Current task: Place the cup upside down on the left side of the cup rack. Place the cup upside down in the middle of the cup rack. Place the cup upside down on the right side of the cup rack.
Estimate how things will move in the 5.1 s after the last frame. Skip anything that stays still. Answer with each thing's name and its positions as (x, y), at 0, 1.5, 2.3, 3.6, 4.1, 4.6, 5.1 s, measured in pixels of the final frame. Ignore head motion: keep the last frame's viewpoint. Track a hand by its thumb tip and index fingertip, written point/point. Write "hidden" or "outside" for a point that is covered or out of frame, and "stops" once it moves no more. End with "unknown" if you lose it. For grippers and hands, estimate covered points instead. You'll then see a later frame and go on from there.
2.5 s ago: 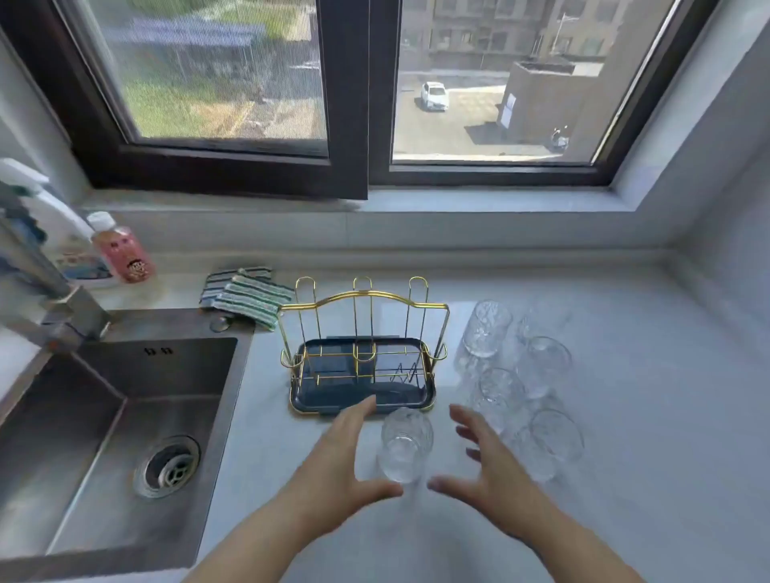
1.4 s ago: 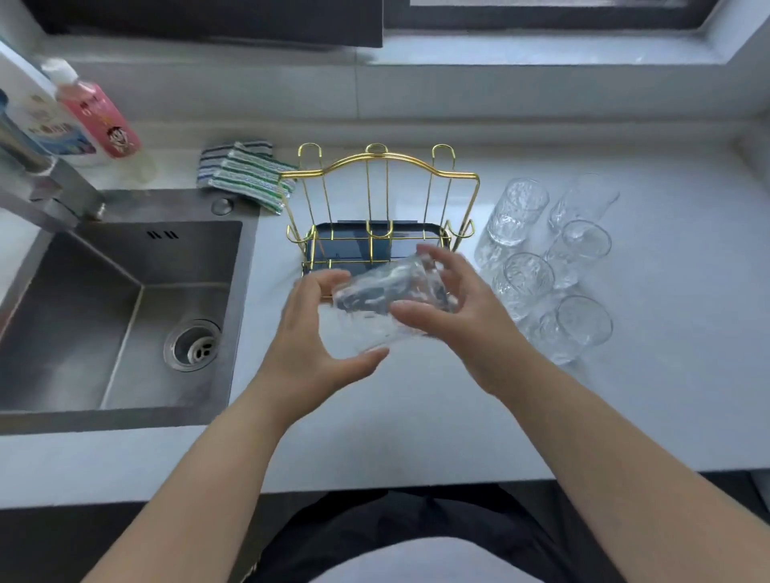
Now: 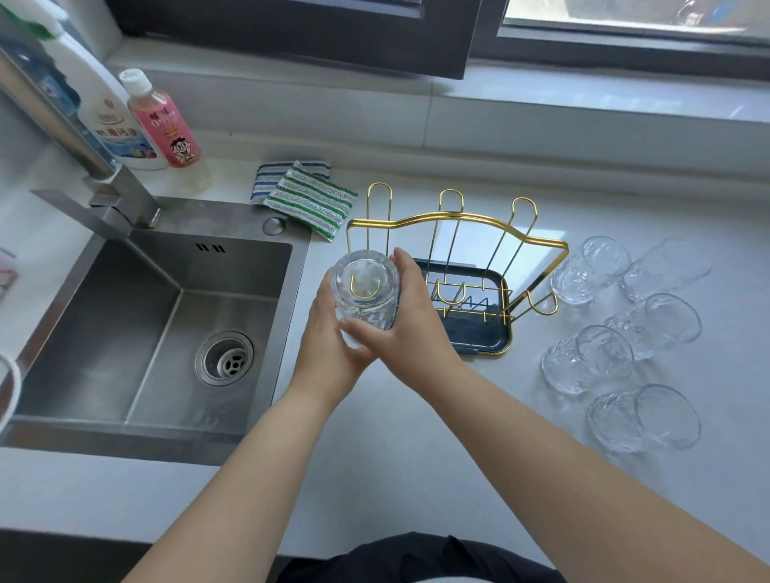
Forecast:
clear patterned glass cup: (644, 418) (668, 409) (455, 285) (434, 299) stops
clear patterned glass cup: (587, 359) (587, 359) (587, 359) (587, 359) (597, 355) (677, 366) (559, 295)
left hand: (390, 335)/(345, 274) (715, 473)/(671, 375) (472, 347)/(441, 239) (589, 397)/(575, 325) (618, 384)/(601, 314) (707, 418)/(667, 329) (555, 331)/(527, 252)
right hand: (344, 320)/(395, 251) (701, 458)/(709, 364) (435, 322)/(461, 232) (587, 361)/(629, 304) (610, 394)/(606, 337) (717, 343)/(640, 319) (533, 338)/(567, 257)

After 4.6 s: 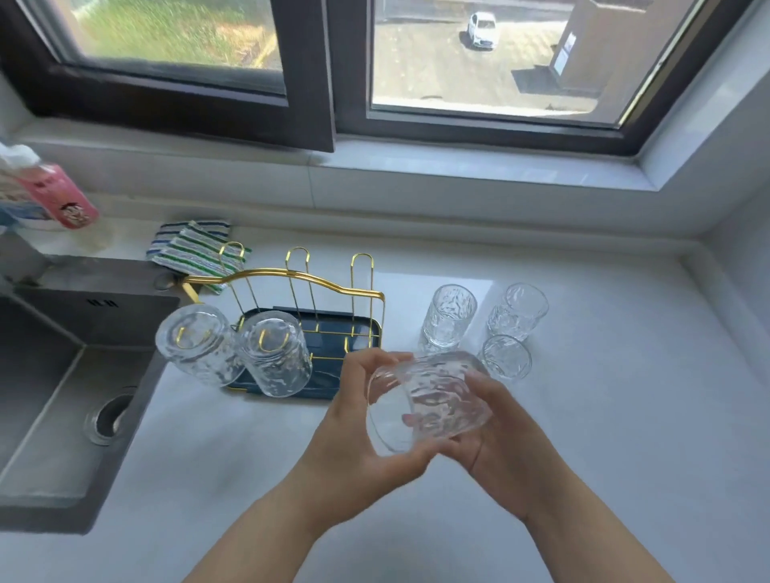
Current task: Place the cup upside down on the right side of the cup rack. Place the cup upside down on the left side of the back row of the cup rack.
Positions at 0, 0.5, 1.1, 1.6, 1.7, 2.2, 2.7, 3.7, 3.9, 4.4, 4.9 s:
clear patterned glass cup: (428, 400) (359, 340) (355, 344) (358, 348) stops
clear patterned glass cup: (504, 359) (504, 359) (504, 359) (504, 359) (504, 359) (504, 359) (503, 361) (485, 318) (432, 241) (371, 229) (361, 262)
left hand: (435, 448)/(402, 367) (359, 372)/(332, 302) (338, 395)/(320, 331) (344, 389)/(326, 321) (348, 384)/(327, 313) (482, 433)/(471, 372) (516, 385)/(491, 327) (485, 367)/(454, 284) (429, 297)/(407, 219) (370, 264)/(365, 205) (356, 289)/(359, 243)
right hand: (446, 378)/(419, 359) (325, 380)/(355, 306) (318, 378)/(357, 306) (323, 385)/(362, 316) (324, 387)/(363, 316) (494, 403)/(540, 357) (498, 393)/(514, 346) (510, 344)/(491, 272) (437, 280)/(462, 193) (353, 262)/(371, 195) (349, 294)/(362, 231)

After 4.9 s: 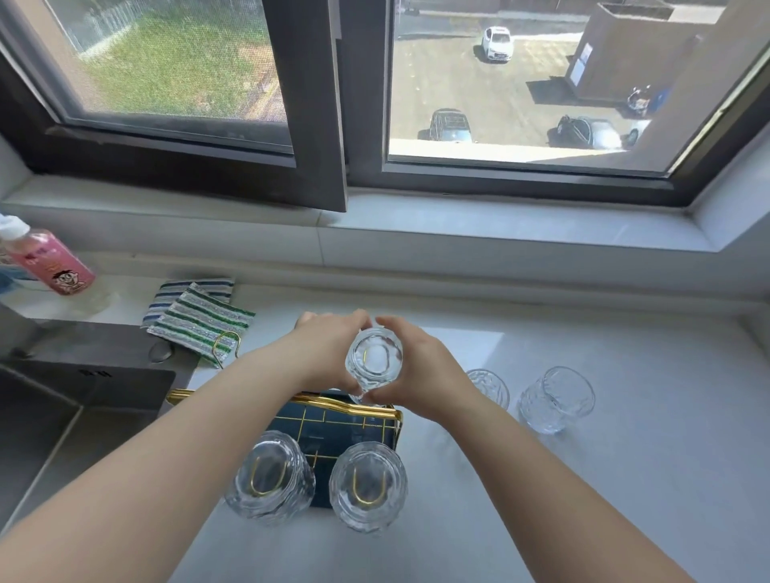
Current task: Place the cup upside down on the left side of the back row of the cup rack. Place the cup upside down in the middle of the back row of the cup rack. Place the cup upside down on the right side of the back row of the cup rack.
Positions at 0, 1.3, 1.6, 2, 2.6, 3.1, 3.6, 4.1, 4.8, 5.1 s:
clear patterned glass cup: (486, 389) (486, 389) (489, 396) (563, 421) (306, 348) (286, 321) (297, 351) (304, 359) stops
left hand: (369, 388)/(373, 329) (502, 427)/(443, 370) (508, 416)/(472, 372) (616, 464)/(539, 381) (315, 395)/(278, 291) (283, 348)/(281, 277) (290, 370)/(294, 318) (297, 359)/(299, 290) (590, 429)/(539, 352) (579, 422)/(551, 357)
right hand: (360, 399)/(375, 316) (482, 439)/(500, 382) (489, 430)/(500, 375) (608, 472)/(544, 386) (285, 412)/(312, 286) (268, 360)/(281, 283) (281, 380)/(295, 321) (316, 379)/(329, 293) (583, 448)/(620, 397) (561, 429)/(572, 379)

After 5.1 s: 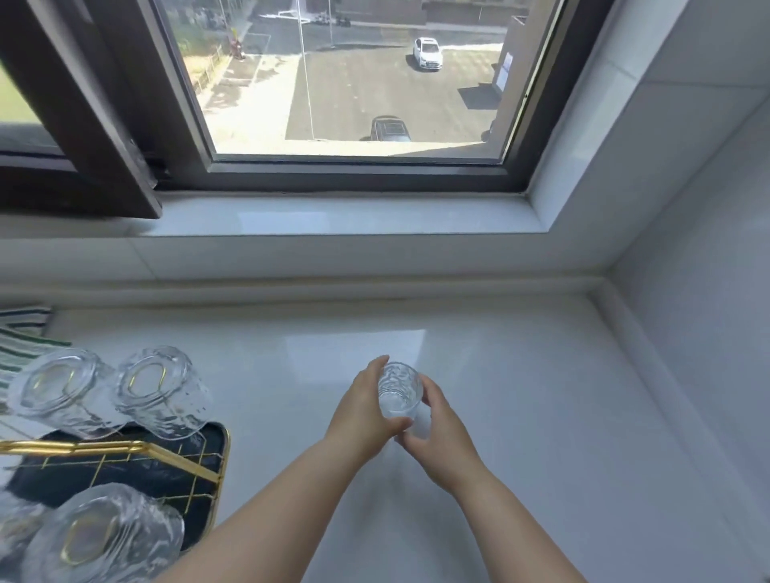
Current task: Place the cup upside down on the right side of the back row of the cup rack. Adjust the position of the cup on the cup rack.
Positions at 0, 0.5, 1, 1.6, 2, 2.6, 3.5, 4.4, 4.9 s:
clear patterned glass cup: (18, 529) (18, 529) (18, 529) (18, 529) (18, 529) (18, 529) hidden hidden outside
clear patterned glass cup: (399, 392) (353, 394) outside outside outside outside stops
left hand: (410, 418)/(387, 353) (372, 441)/(335, 367) outside outside outside outside outside outside outside
right hand: (392, 428)/(407, 374) (369, 443)/(387, 360) outside outside outside outside outside outside outside

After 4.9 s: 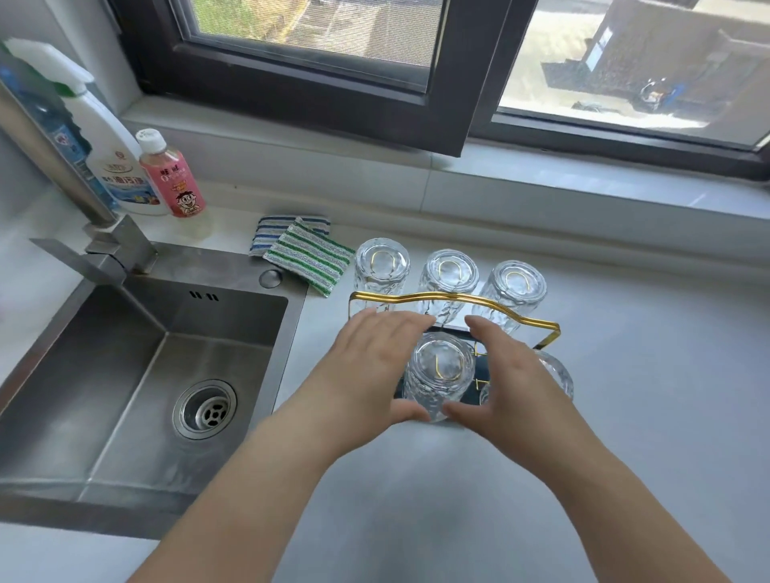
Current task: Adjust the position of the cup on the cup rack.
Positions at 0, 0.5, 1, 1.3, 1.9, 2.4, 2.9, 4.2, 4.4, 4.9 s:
clear patterned glass cup: (438, 374) (448, 372) (452, 378) (462, 356) stops
clear patterned glass cup: (552, 376) (552, 376) (552, 376) (535, 389) (541, 388) (534, 386) (533, 387) (526, 391) stops
left hand: (440, 407)/(440, 306) (437, 376)/(436, 322) (441, 383)/(444, 323) (509, 410)/(515, 312) (544, 408)/(540, 341) (538, 407)/(534, 340) (545, 408)/(546, 333) (512, 306)/(509, 254) (511, 305)/(508, 254) (444, 293)/(450, 220)
right hand: (433, 407)/(457, 310) (427, 397)/(466, 303) (429, 404)/(468, 305) (515, 425)/(546, 331) (527, 425)/(561, 353) (523, 419)/(557, 352) (523, 420)/(558, 351) (508, 316)/(526, 249) (508, 315)/(525, 250) (496, 283)/(501, 227)

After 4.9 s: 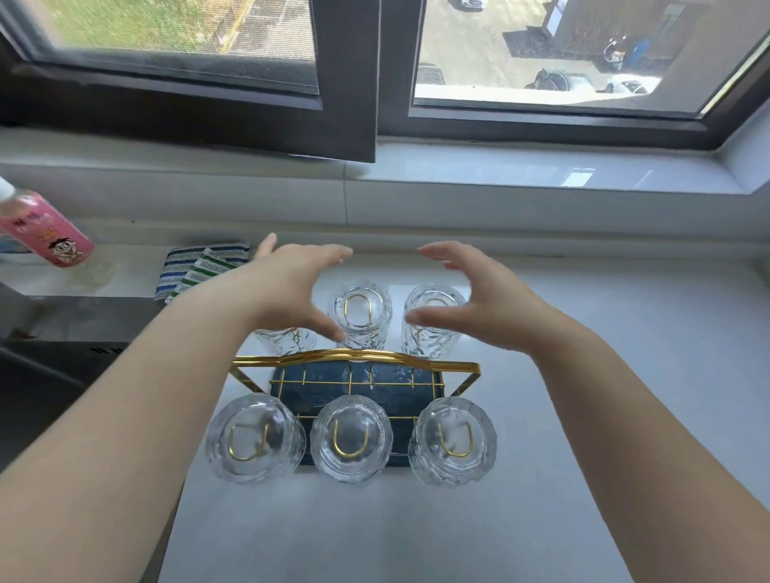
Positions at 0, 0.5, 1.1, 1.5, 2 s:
left hand: (350, 336)/(355, 245) (350, 339)/(351, 283) (351, 339)/(352, 284) (336, 340)/(338, 267) (273, 352)/(254, 251)
right hand: (399, 325)/(407, 251) (349, 343)/(353, 281) (351, 344)/(355, 276) (354, 345)/(356, 271) (294, 333)/(295, 255)

